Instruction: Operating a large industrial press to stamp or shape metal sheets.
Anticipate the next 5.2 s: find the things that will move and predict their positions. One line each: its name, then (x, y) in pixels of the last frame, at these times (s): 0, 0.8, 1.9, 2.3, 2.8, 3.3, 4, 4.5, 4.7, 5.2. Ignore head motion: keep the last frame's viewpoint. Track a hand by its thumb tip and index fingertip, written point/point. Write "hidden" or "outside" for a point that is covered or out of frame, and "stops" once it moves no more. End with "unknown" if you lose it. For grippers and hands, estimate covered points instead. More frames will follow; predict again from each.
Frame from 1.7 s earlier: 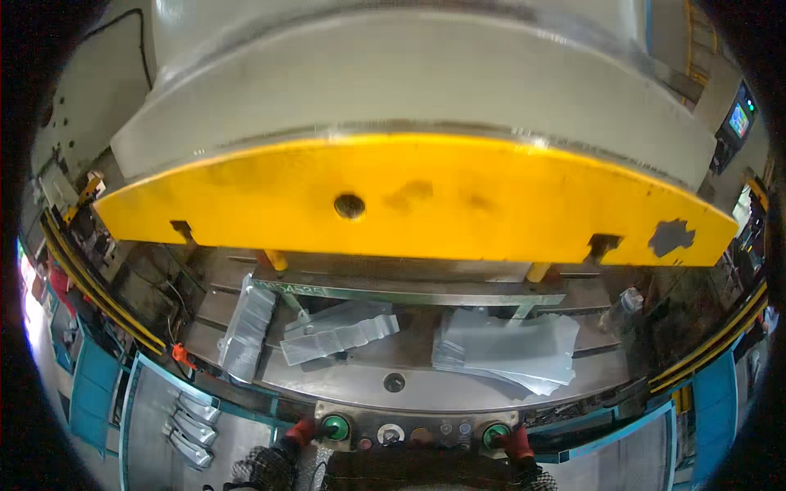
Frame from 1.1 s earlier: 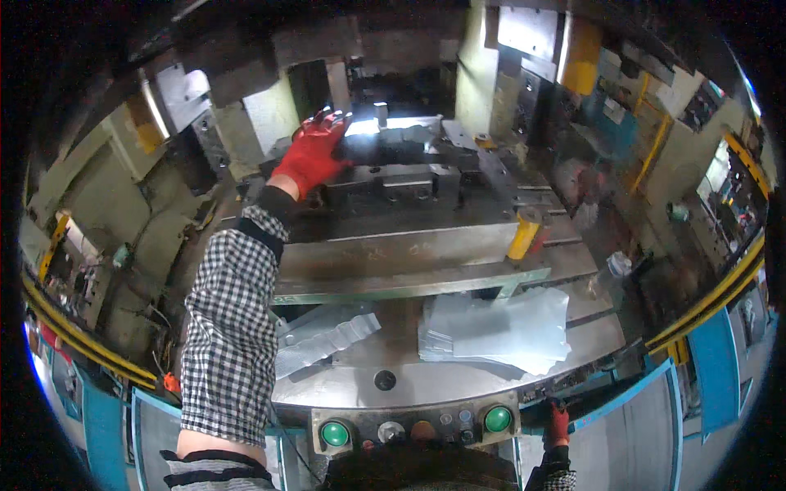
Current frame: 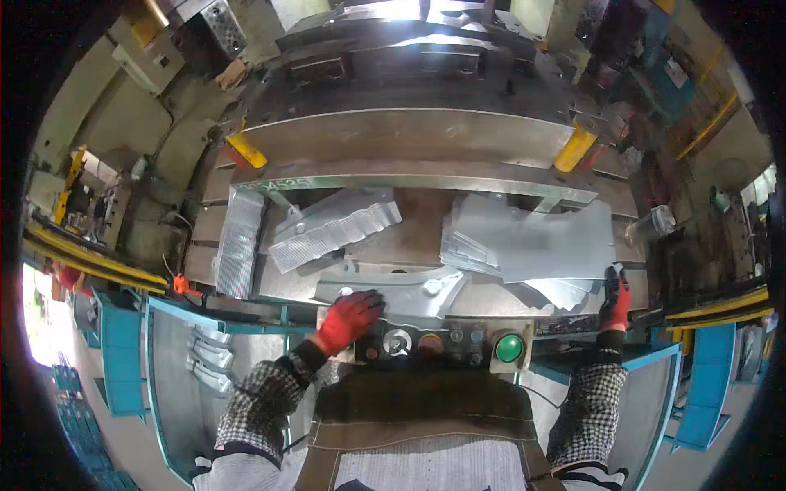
curved steel sheet panel: (538, 241) (530, 127) (401, 22) (396, 17) (396, 17) (396, 17) (396, 17) (396, 17) (396, 17) (444, 15)
left hand: (371, 326)/(379, 309) (339, 216)/(318, 141) (302, 35)/(319, 16) (301, 58)/(301, 22) (309, 336)/(303, 324) (336, 342)/(320, 330) (335, 340)/(322, 333) (308, 343)/(303, 334) (320, 226)/(328, 194) (373, 10)/outside
right hand: (616, 271)/(614, 264) (649, 229)/(641, 195) (487, 21)/(462, 13) (510, 36)/(478, 25) (544, 321)/(544, 312) (512, 345)/(516, 335) (505, 335)/(510, 326) (497, 342)/(501, 330) (506, 350)/(516, 332) (571, 342)/(574, 334)

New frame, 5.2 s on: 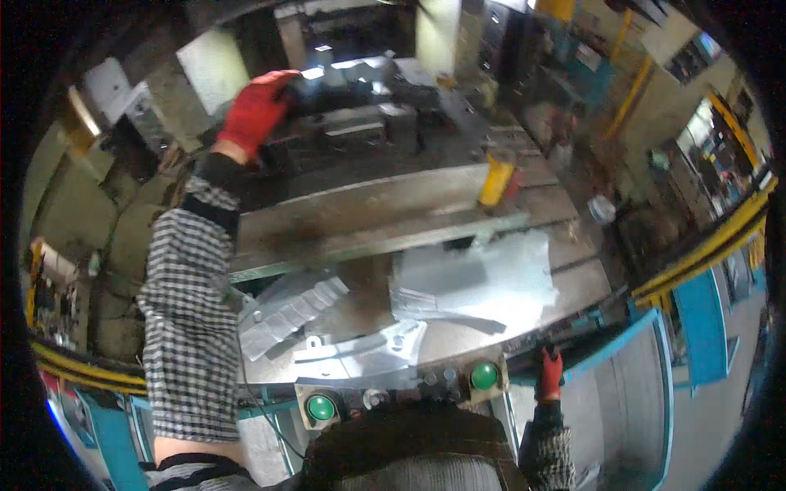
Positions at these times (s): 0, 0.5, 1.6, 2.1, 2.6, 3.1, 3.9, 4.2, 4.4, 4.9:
curved steel sheet panel: (350, 83) (315, 164) (358, 358) stops
curved steel sheet panel: (479, 282) (479, 282) (432, 196) (314, 75) (295, 91) (265, 105) (265, 105) (265, 105) (265, 105) (296, 97)
left hand: (283, 97)/(295, 75) (222, 245)/(222, 208) (291, 317)/(272, 260) (232, 106)/(244, 86) (223, 123)/(235, 110) (286, 373)/(291, 345) (323, 398)/(303, 391) (321, 402)/(300, 394) (319, 408)/(297, 396) (320, 400)/(310, 396)
right hand: (542, 350)/(543, 343) (550, 296)/(548, 293) (546, 258)/(544, 226) (399, 60)/(387, 80) (395, 92)/(367, 89) (439, 151)/(399, 135) (487, 366)/(493, 348) (486, 369)/(495, 348) (480, 372)/(487, 349) (485, 369)/(493, 346)

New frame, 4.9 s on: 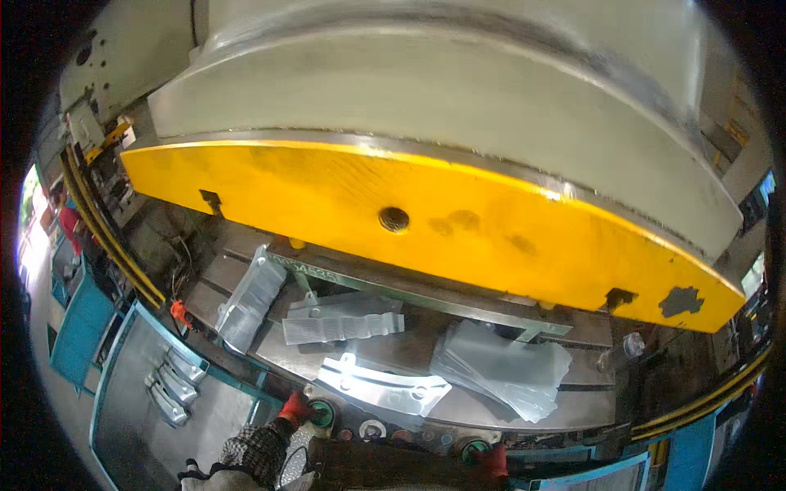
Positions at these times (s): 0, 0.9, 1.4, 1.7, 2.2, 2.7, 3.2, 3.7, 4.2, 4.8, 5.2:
curved steel sheet panel: (439, 164) (467, 169) (444, 201) (380, 379) (380, 390) stops
curved steel sheet panel: (506, 366) (506, 366) (506, 366) (506, 366) (501, 369) (537, 378) (438, 180) (440, 158) (445, 155) (433, 156) (437, 159)
left hand: (318, 408)/(310, 401) (421, 162)/(439, 141) (364, 238)/(383, 209) (331, 403)/(353, 389) (357, 419)/(372, 405) (383, 400)/(392, 367) (349, 196)/(367, 167) (371, 157)/(383, 145) (369, 156)/(384, 147) (360, 156)/(378, 143) (314, 340)/(328, 318)
right hand: (475, 449)/(490, 433) (505, 449)/(517, 443) (526, 420)/(534, 419) (522, 406)/(513, 416) (525, 425)/(520, 428) (572, 435)/(590, 418) (532, 227)/(520, 209) (501, 179)/(489, 177) (516, 184)/(499, 169) (500, 193)/(481, 182) (530, 247)/(507, 230)

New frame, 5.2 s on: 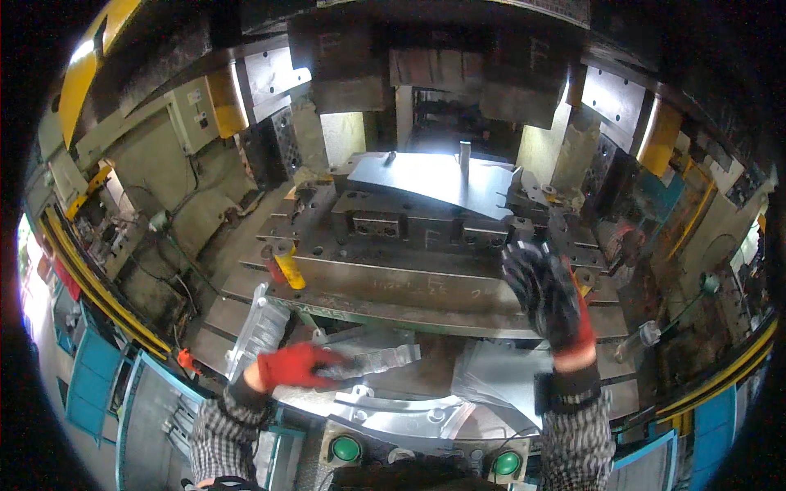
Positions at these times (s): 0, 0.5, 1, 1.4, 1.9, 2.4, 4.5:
curved steel sheet panel: (435, 179) (435, 179) (435, 179) (435, 179) (435, 179) (435, 179) (429, 435)
curved steel sheet panel: (504, 374) (504, 374) (504, 374) (504, 374) (504, 374) (504, 374) (569, 364)
left hand: (337, 385)/(348, 360) (343, 446)/(342, 434) (340, 447)/(330, 428) (341, 444)/(325, 425) (345, 446)/(341, 434) (388, 261)/(386, 225) (398, 455)/(416, 446)
right hand: (558, 263)/(530, 247) (506, 472)/(527, 456) (497, 469)/(524, 449) (497, 467)/(528, 449) (505, 465)/(524, 448) (525, 454)/(531, 449) (615, 440)/(627, 421)

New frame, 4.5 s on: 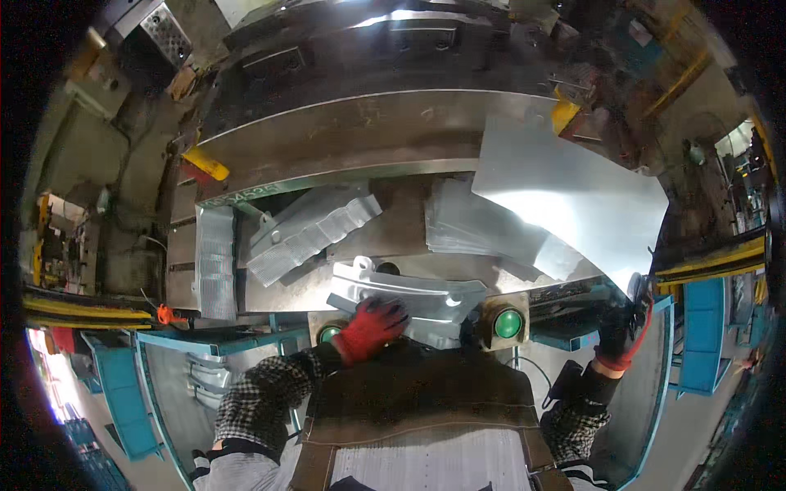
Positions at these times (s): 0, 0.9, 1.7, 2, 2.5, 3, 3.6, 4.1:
curved steel sheet panel: (415, 306) (376, 291) (370, 293) (370, 290) stops
curved steel sheet panel: (577, 199) (552, 199) (560, 210) (544, 203) (531, 194) (442, 105) outside (378, 4)
left hand: (387, 336)/(404, 321) (357, 327)/(370, 307) (351, 321)/(362, 305) (351, 323)/(360, 302) (352, 327)/(356, 298) (260, 227)/(208, 159) (262, 20)/outside (263, 22)/(280, 6)
right hand: (629, 306)/(639, 283) (610, 295)/(625, 272) (616, 299)/(618, 280) (595, 293)/(612, 271) (601, 286)/(606, 262) (588, 180)/(581, 145) outside (480, 2)/outside

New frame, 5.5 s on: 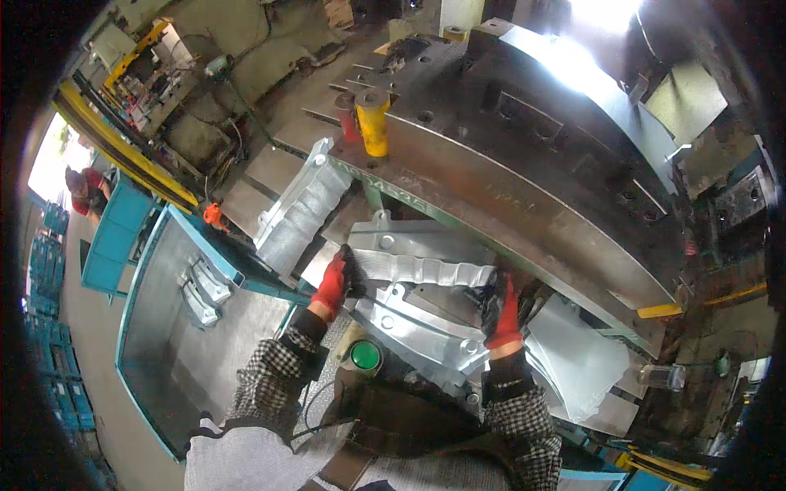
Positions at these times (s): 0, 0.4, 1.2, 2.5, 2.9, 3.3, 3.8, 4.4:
curved steel sheet panel: (596, 88) (596, 88) (596, 88) (596, 88) (596, 88) (596, 88) (616, 109) (438, 343)
stack of stamped steel parts: (420, 258) (416, 254) (438, 274) stops
left hand: (341, 255)/(351, 257) (340, 252)/(353, 249) (360, 350)/(355, 327) (356, 352)/(351, 336) (380, 323)/(395, 302) (596, 112)/(633, 68) (558, 131)/(581, 98) (401, 370)/(418, 359)
right hand: (506, 277)/(494, 263) (509, 270)/(492, 259) (508, 419)/(526, 409) (504, 414)/(526, 411) (502, 416)/(526, 409) (536, 431)/(542, 428) (571, 419)/(565, 415) (568, 414)/(556, 409)

